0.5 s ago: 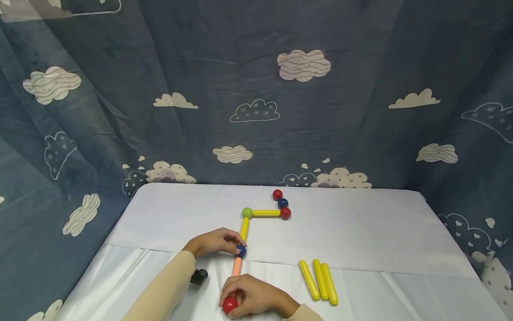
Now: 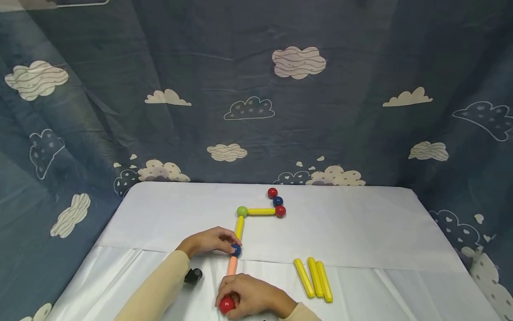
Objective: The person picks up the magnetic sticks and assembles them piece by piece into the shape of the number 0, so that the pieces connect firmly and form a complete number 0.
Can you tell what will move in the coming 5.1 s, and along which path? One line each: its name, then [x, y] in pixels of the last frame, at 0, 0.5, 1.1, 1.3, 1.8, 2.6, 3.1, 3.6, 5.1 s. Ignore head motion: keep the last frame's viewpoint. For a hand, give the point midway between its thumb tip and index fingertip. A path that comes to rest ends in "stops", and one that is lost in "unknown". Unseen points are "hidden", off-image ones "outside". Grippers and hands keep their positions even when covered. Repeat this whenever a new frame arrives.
yellow magnetic stick: [305, 278] [305, 278] [305, 278] [305, 278] [305, 278] [302, 280] [289, 281] [265, 305] [254, 312]
right hand: [230, 308] [231, 309] [233, 308] [232, 308] [256, 279] [302, 271] [288, 280] [267, 306] [260, 281]

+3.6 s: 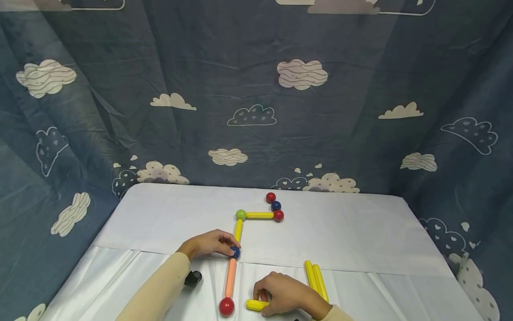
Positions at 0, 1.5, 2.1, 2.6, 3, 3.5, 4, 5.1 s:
yellow magnetic stick: [264, 307] [253, 313] stops
blue magnetic ball: [276, 206] [276, 206] [276, 206] [275, 205] [276, 202] [280, 201] [293, 222] [279, 314]
left hand: [245, 249] [245, 249] [238, 251] [240, 295] [241, 300] stops
right hand: [266, 307] [259, 283] [285, 204] [282, 202] [280, 202] [284, 200] [296, 220] [283, 314]

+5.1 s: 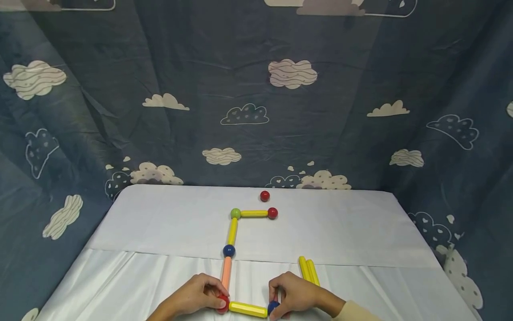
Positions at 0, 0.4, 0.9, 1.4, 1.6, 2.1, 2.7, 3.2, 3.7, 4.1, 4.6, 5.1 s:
yellow magnetic stick: [305, 270] [305, 270] [305, 270] [305, 270] [305, 270] [305, 270] [305, 270] [310, 278] [307, 273] [294, 262] [277, 269] [274, 275]
right hand: [278, 308] [277, 305] [278, 309] [277, 301] [278, 300] [278, 300] [295, 267] [305, 258] [303, 256] [292, 244] [277, 251] [275, 257]

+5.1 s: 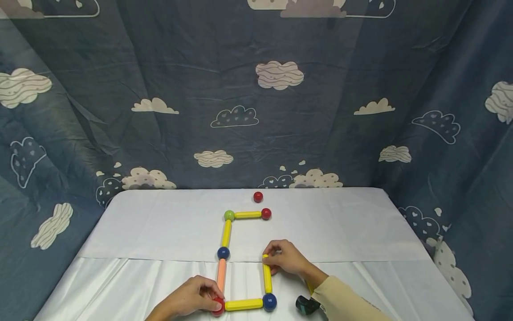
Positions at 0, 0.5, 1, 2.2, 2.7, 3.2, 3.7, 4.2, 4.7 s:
red magnetic ball: [258, 197] [258, 197] [258, 197] [258, 197] [259, 197] [259, 198] [259, 197] [261, 192] [264, 208]
left hand: [230, 301] [230, 301] [230, 301] [230, 299] [253, 290] [280, 294] [281, 298] stops
right hand: [270, 257] [270, 259] [272, 252] [262, 195] [263, 195] [264, 195] [263, 195] [265, 190] [267, 205]

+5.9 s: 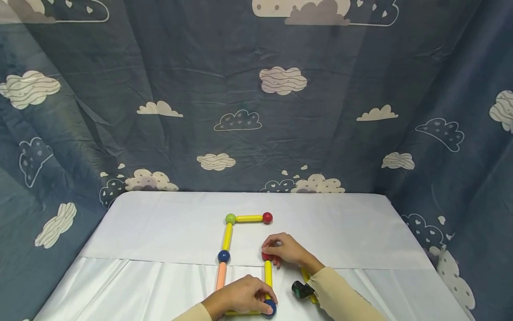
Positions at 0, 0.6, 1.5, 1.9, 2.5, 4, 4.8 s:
yellow magnetic stick: [309, 281] [309, 281] [309, 281] [312, 280] [306, 268] [270, 234] [267, 234]
right hand: [269, 248] [269, 248] [306, 260] [306, 269] [302, 257] [276, 226] [274, 227]

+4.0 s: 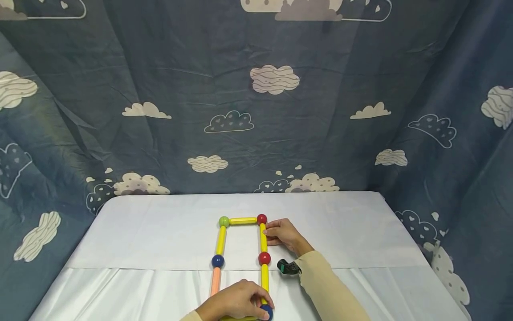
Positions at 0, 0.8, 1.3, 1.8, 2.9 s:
left hand: [277, 310] [276, 302] [225, 255] stops

